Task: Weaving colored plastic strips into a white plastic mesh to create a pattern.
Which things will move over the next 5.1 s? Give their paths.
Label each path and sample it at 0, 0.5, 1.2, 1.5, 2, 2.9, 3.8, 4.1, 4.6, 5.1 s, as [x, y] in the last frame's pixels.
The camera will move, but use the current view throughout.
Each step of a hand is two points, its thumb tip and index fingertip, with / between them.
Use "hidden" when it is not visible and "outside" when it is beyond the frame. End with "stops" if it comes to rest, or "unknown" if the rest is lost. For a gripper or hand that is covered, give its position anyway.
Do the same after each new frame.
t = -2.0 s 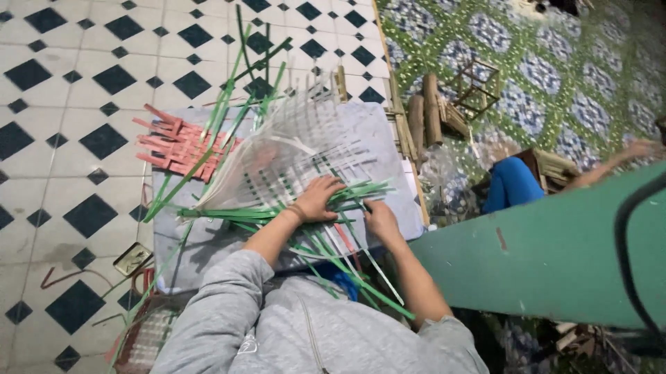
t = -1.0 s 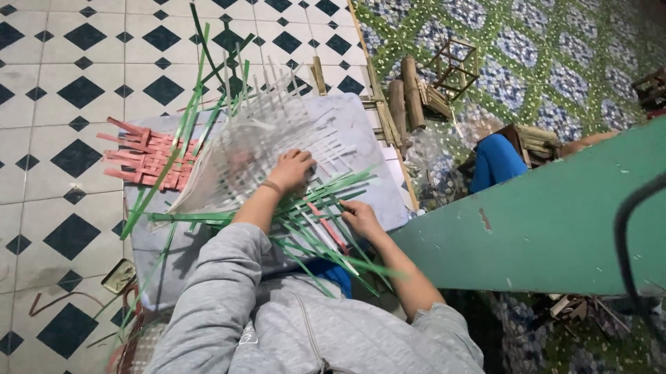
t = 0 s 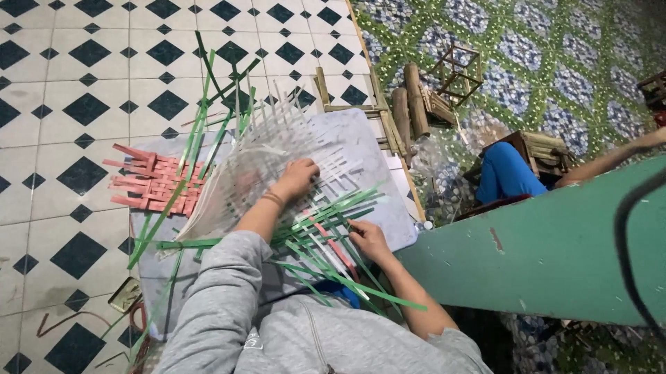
green plastic strip: [347, 224] [345, 223] [344, 224] [345, 223] [343, 228] [345, 235] [347, 240] stops
left hand: [312, 181]/[317, 175] [309, 174]/[310, 174] [305, 179]/[307, 178] [306, 172]/[307, 174] [318, 211]/[329, 194] [323, 219]/[329, 199] [327, 226]/[322, 202] [325, 218]/[321, 205] [319, 225]/[319, 195] [323, 242]/[316, 202]
right hand: [349, 236]/[346, 221] [347, 236]/[344, 221] [349, 235]/[345, 220] [352, 236]/[346, 222] [348, 235]/[346, 222] [345, 241]/[341, 226] [353, 229]/[352, 221] [350, 230]/[348, 221] [362, 230]/[362, 219] [364, 249]/[363, 243]

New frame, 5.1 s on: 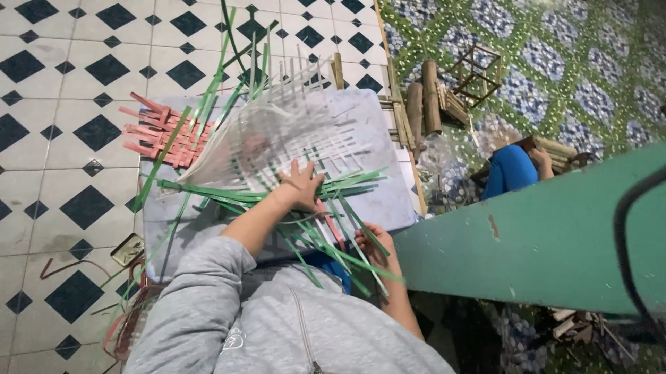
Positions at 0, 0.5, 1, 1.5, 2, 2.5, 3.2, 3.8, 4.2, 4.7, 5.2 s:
pink plastic strip: [331, 222] [331, 222] [331, 222] [330, 216] [328, 214] [328, 217] [328, 212] [326, 205] [324, 202] [322, 198] [320, 194]
left hand: [324, 216]/[321, 177] [320, 201]/[320, 175] [307, 211]/[302, 177] [306, 202]/[304, 176] [324, 211]/[318, 174] [319, 202]/[316, 175] [323, 199]/[315, 171] [323, 201]/[315, 175] [321, 205]/[312, 182] [319, 207]/[312, 182] [307, 210]/[314, 180]
right hand: [363, 230]/[363, 224] [357, 244]/[357, 238] [328, 262]/[331, 257] [328, 260]/[332, 254] [340, 254]/[337, 242] [344, 257]/[342, 244] [331, 235]/[329, 209] [322, 228]/[323, 198] [320, 232]/[318, 206] [321, 237]/[322, 209] [323, 227]/[323, 199]

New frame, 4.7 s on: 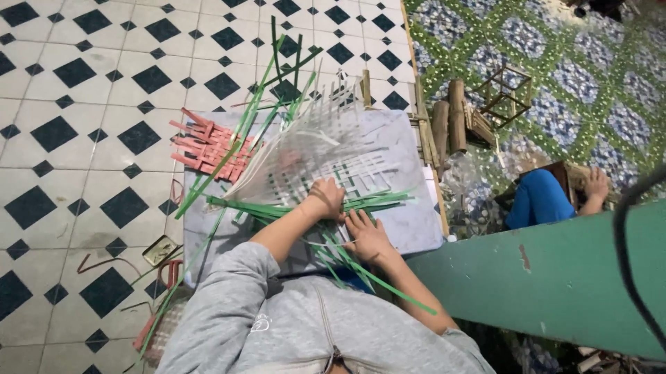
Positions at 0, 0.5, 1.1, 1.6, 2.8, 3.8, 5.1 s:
left hand: [344, 217]/[338, 192] [333, 219]/[340, 190] [330, 214]/[340, 188] [331, 215]/[341, 188] [337, 214]/[342, 188] stops
right hand: [345, 246]/[348, 219] [348, 236]/[349, 209] [359, 235]/[356, 209] [346, 251]/[341, 226] [344, 236]/[343, 212] [331, 245]/[341, 210] [330, 240]/[340, 208]

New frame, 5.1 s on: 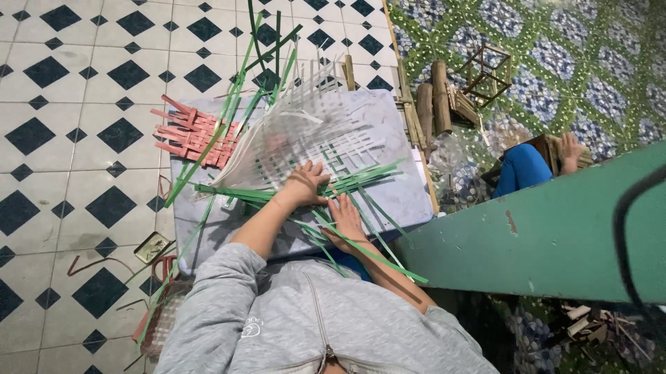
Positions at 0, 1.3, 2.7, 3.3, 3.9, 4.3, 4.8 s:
pink plastic strip: [334, 191] [331, 181] stops
left hand: [327, 203]/[329, 178] [200, 232]/[195, 224] [258, 206]/[260, 199] [291, 234]/[293, 218] [270, 222]/[275, 202] [259, 216]/[253, 204] [255, 202]/[244, 197]

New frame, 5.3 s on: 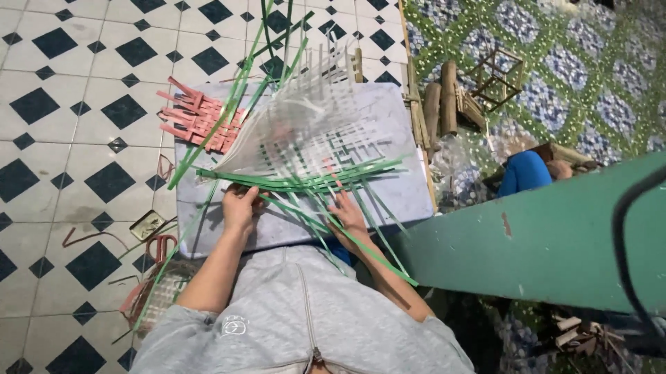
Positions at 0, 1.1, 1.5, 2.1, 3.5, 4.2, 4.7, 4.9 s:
pink plastic strip: [335, 178] [360, 187] stops
left hand: [257, 188]/[247, 183] [311, 197]/[314, 185] [298, 187]/[311, 184] [291, 185]/[307, 177] [307, 202]/[307, 185] [317, 187]/[316, 184] [310, 223]/[324, 189] [312, 219]/[321, 193]
right hand: [327, 220]/[335, 194] [370, 234]/[367, 206] [357, 244]/[351, 237] [330, 251]/[340, 217] [328, 269]/[328, 230] [334, 271]/[339, 218] [340, 237]/[355, 199] [337, 236]/[351, 198]

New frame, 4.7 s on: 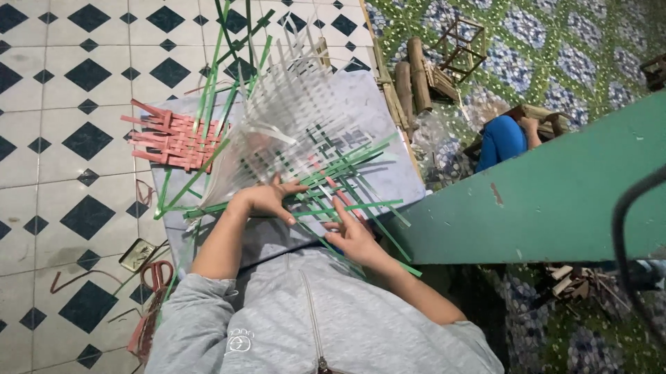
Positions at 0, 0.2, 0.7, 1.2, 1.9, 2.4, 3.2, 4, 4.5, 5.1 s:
left hand: [297, 226]/[307, 189] [299, 221]/[304, 193] [282, 192]/[290, 187] [286, 199]/[290, 195] [277, 188]/[284, 181] [276, 185]/[283, 176] [272, 184]/[278, 175] [284, 209]/[280, 200] [284, 205]/[282, 194] [277, 203]/[281, 195]
right hand: [328, 235]/[337, 195] [325, 235]/[333, 194] [332, 247]/[324, 222] [319, 220]/[323, 226] [316, 211]/[309, 203] [307, 222]/[305, 225] [304, 216]/[301, 214] [320, 205]/[320, 202] stops

